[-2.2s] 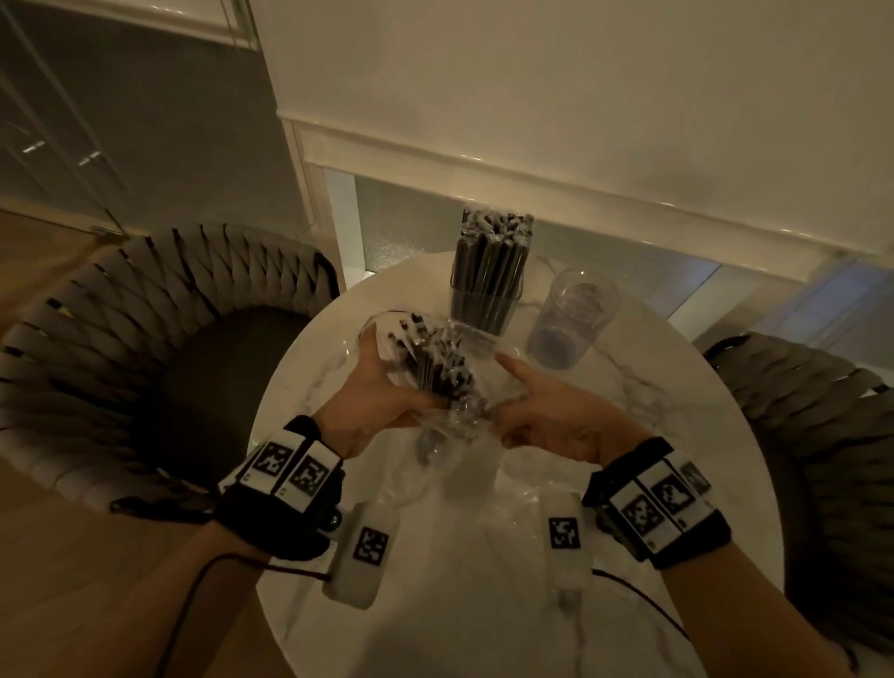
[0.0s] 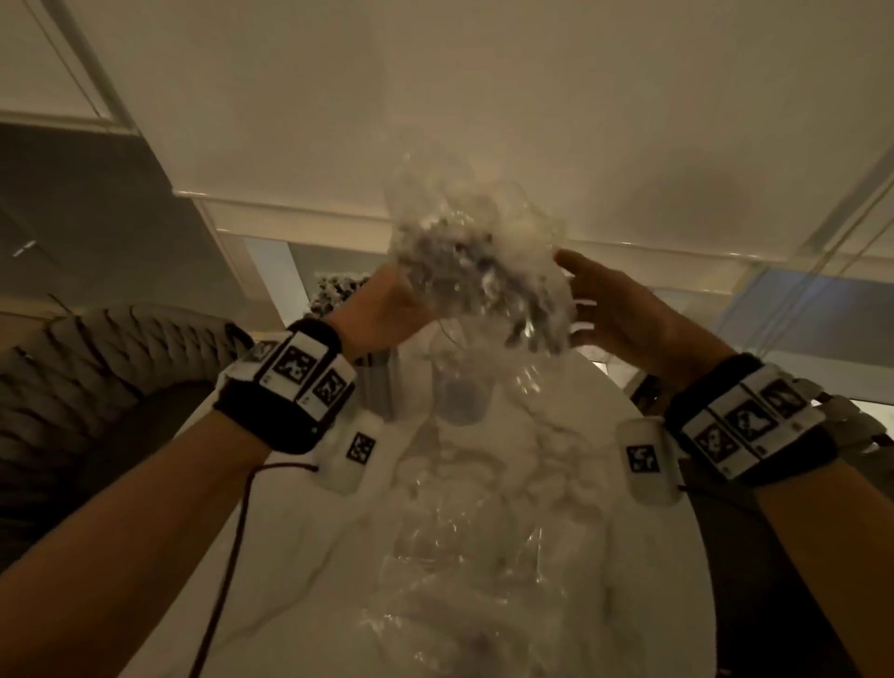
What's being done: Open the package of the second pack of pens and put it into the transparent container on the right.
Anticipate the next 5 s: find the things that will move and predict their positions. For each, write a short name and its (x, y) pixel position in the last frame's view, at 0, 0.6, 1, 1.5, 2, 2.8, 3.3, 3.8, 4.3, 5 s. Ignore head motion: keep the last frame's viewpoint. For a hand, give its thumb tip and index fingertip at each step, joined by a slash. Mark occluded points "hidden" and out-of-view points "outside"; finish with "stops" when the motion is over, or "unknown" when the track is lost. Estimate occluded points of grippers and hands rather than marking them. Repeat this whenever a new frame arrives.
bundle of dark wrapped pens: (478, 280) (464, 223) (470, 240) (468, 280) (467, 290) (456, 337) (452, 351) (448, 362) (442, 371) (442, 371)
clear plastic packaging bag: (475, 252) (462, 216) (474, 209) (473, 218) (476, 202) (471, 235) (475, 237) (473, 237) (457, 233) (438, 196)
left hand: (436, 310)/(444, 291) (473, 260)/(466, 250) (476, 264)/(465, 224) (463, 273)/(453, 231) (469, 262)/(452, 221) (457, 275)/(459, 245) (461, 270)/(456, 246) (456, 270)/(457, 250) (442, 267)/(440, 253) (424, 193)/(426, 185)
right hand: (549, 278)/(527, 262) (475, 308)/(491, 273) (471, 302)/(488, 271) (459, 310)/(468, 281) (457, 291)/(470, 271) (460, 324)/(466, 303) (458, 332)/(452, 317) (464, 330)/(462, 309) (459, 345)/(457, 319) (514, 260)/(496, 259)

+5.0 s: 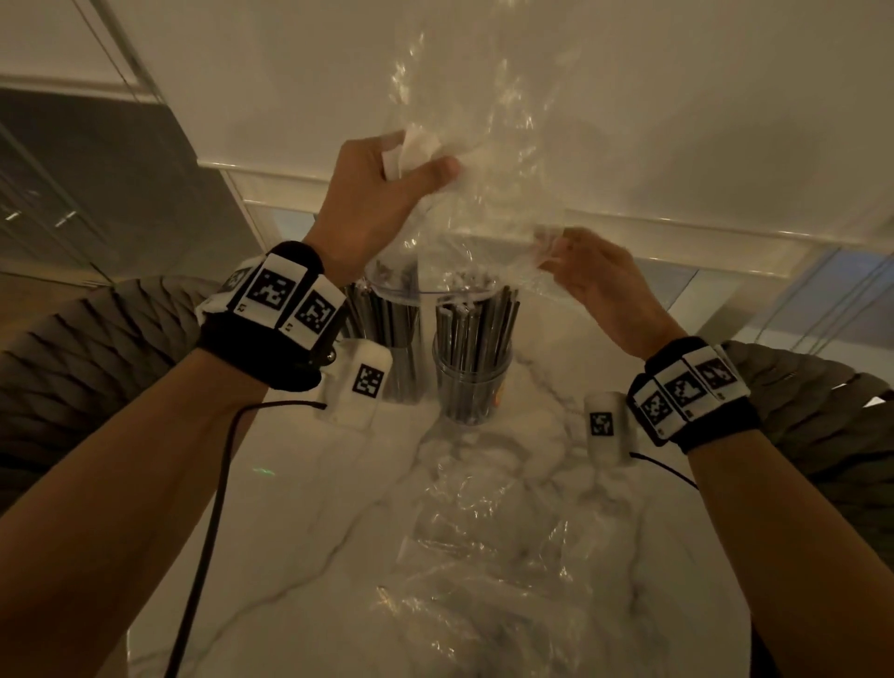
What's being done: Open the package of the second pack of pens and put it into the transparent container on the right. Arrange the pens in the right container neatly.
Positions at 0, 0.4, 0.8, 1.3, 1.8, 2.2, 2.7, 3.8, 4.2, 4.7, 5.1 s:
bundle of dark wrapped pens: (474, 350) (474, 350) (474, 350) (474, 350) (474, 327) (477, 326) (478, 327) (472, 327) stops
clear plastic packaging bag: (472, 161) (334, 246) (293, 549) (308, 612) stops
left hand: (455, 158)/(457, 149) (323, 254)/(316, 282) (302, 535)/(281, 550) (416, 381)/(407, 360) (460, 362)/(451, 337) (472, 294)/(469, 278) (476, 347)/(459, 341) (453, 331)/(449, 326) (448, 341)/(435, 310) (472, 291)/(473, 289) (479, 331)/(466, 331)
right hand: (554, 237)/(532, 235) (474, 337)/(469, 286) (406, 557)/(406, 544) (497, 362)/(523, 354) (519, 334)/(523, 306) (509, 287)/(496, 274) (484, 333)/(510, 299) (491, 295)/(490, 298) (517, 328)/(518, 321) (468, 330)/(483, 313) (494, 329)/(501, 317)

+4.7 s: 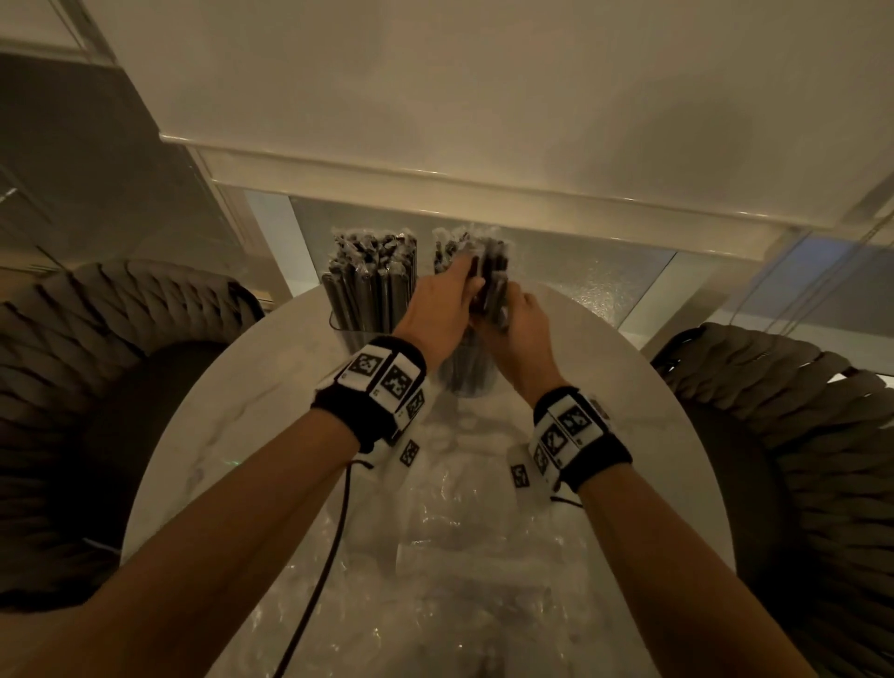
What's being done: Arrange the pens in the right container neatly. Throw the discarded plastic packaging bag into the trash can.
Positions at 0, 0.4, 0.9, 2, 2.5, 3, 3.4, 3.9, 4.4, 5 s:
bundle of dark wrapped pens: (472, 305) (475, 307) (468, 306) (478, 313) (481, 316) (478, 320) (473, 326) (473, 317) stops
clear plastic packaging bag: (482, 552) (482, 552) (482, 552) (482, 552) (482, 552) (482, 552) (482, 552) (482, 552) (482, 552) (445, 453)
left hand: (478, 274)/(477, 272) (483, 315)/(469, 315) (439, 326)/(437, 319) (487, 306)/(467, 254) (514, 316)/(489, 223) (505, 304)/(476, 205) (486, 322)/(475, 236) (484, 295)/(453, 201) (423, 461)/(426, 419) (353, 412)/(370, 410)
right hand: (471, 314)/(485, 297) (497, 313)/(503, 301) (468, 301)/(477, 297) (493, 299)/(494, 285) (504, 309)/(506, 241) (527, 316)/(525, 243) (490, 323)/(488, 236) (563, 303)/(550, 196) (507, 542)/(520, 480) (563, 426)/(580, 435)

